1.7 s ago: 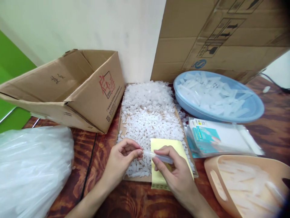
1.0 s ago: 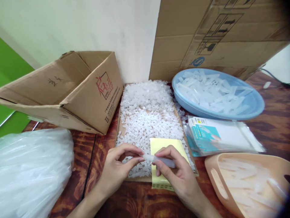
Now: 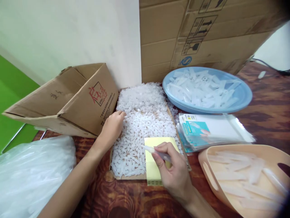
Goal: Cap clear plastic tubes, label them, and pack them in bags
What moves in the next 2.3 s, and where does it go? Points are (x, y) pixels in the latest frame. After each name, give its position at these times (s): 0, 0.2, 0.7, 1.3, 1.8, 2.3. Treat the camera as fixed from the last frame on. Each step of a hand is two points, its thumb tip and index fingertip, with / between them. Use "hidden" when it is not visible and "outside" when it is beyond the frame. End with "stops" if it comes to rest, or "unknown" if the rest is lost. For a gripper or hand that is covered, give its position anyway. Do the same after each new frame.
clear plastic tube: (159, 154) (160, 154) (159, 152) (148, 160) (147, 157) (149, 158)
small clear plastic cap: hidden hidden (137, 136) (137, 160) (135, 156) (137, 159)
left hand: (122, 118)/(126, 118) (127, 116)/(130, 116) (137, 134)/(134, 130) (137, 162)/(139, 158) (137, 159)/(138, 155) (137, 164)/(142, 157)
right hand: (155, 152)/(155, 154) (156, 153)/(156, 155) (156, 152)/(156, 153) (148, 156)/(145, 155) (146, 159)/(144, 152) (149, 162)/(146, 157)

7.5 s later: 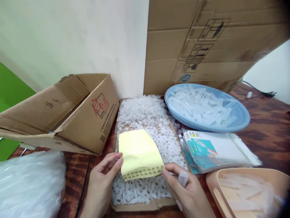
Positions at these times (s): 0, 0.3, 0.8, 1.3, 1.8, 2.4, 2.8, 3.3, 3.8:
clear plastic tube: (182, 181) (178, 186) (164, 200) (164, 201) (164, 202) (165, 203) (168, 197) (163, 203) (162, 206)
yellow sticker sheet: (140, 155) (141, 157) (135, 162) (135, 163) (135, 163) (136, 164) (136, 162) (156, 156) (156, 156)
left hand: (122, 159)/(120, 155) (134, 178)/(142, 172) (142, 185)/(148, 184) (141, 185)/(147, 185) (141, 186)/(147, 186) (141, 185)/(147, 187) (140, 185)/(143, 189) (150, 200)/(152, 205) (153, 204)/(155, 208)
right hand: (162, 169)/(157, 170) (159, 174)/(154, 178) (152, 188)/(140, 187) (154, 189)/(141, 189) (154, 189)/(140, 188) (155, 190)/(143, 193) (154, 184)/(149, 189) (153, 189)/(162, 203) (154, 192)/(161, 205)

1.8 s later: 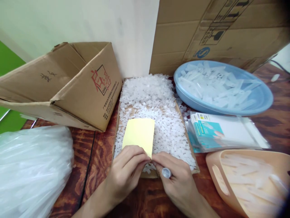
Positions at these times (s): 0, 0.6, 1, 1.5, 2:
yellow sticker sheet: (139, 139) (139, 140) (140, 138) (160, 134) (160, 134)
left hand: (143, 159)/(150, 159) (144, 158)/(150, 160) (142, 158)/(146, 161) (152, 170)/(154, 174) (154, 174)/(157, 176)
right hand: (156, 162)/(143, 161) (157, 163)/(145, 164) (156, 158)/(152, 161) (154, 162)/(163, 173) (155, 164)/(162, 175)

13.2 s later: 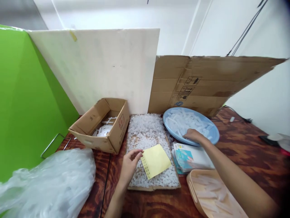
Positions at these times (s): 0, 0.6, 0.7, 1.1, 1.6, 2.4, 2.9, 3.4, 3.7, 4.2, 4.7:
clear plastic tube: hidden (160, 123) (162, 125) (162, 125) (161, 126) (157, 129) (160, 128) (162, 127) stops
small white plastic tip: hidden (149, 120) (152, 123) (153, 123) (153, 123) (151, 128) (153, 128) (154, 125) (154, 125) (151, 127) hidden
left hand: (142, 152)/(143, 151) (149, 119)/(149, 121) (152, 121)/(152, 123) unknown
right hand: (183, 129)/(186, 131) (156, 125)/(156, 125) (157, 125)/(157, 125) unknown

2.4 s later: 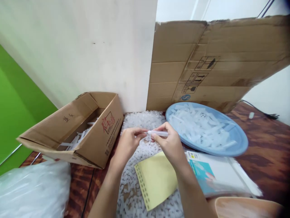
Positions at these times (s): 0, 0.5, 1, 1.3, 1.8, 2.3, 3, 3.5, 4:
clear plastic tube: (158, 133) (162, 132) (166, 130) (166, 130) (161, 133) (163, 129) (156, 131) (149, 133) (142, 139)
small clear plastic cap: hidden hidden (140, 125) (141, 125) (143, 126) (146, 126) (143, 126) (137, 132) (133, 138)
small white plastic tip: (148, 132) (151, 132) (153, 128) (153, 128) (148, 131) hidden hidden hidden hidden
left hand: (147, 134)/(150, 133) (148, 148)/(153, 148) (140, 121)/(143, 121) (144, 124)/(147, 124) (140, 121)/(146, 126) (142, 119)/(150, 118) (134, 120)/(140, 110) (117, 117)/(126, 113) (114, 120)/(120, 119)
right hand: (151, 133)/(158, 133) (154, 133)/(159, 131) (159, 131)/(162, 127) (160, 132)/(164, 127) (155, 135)/(159, 130) (160, 130)/(160, 126) (156, 128)/(155, 133) (145, 133)/(147, 134) (138, 138)/(141, 140)

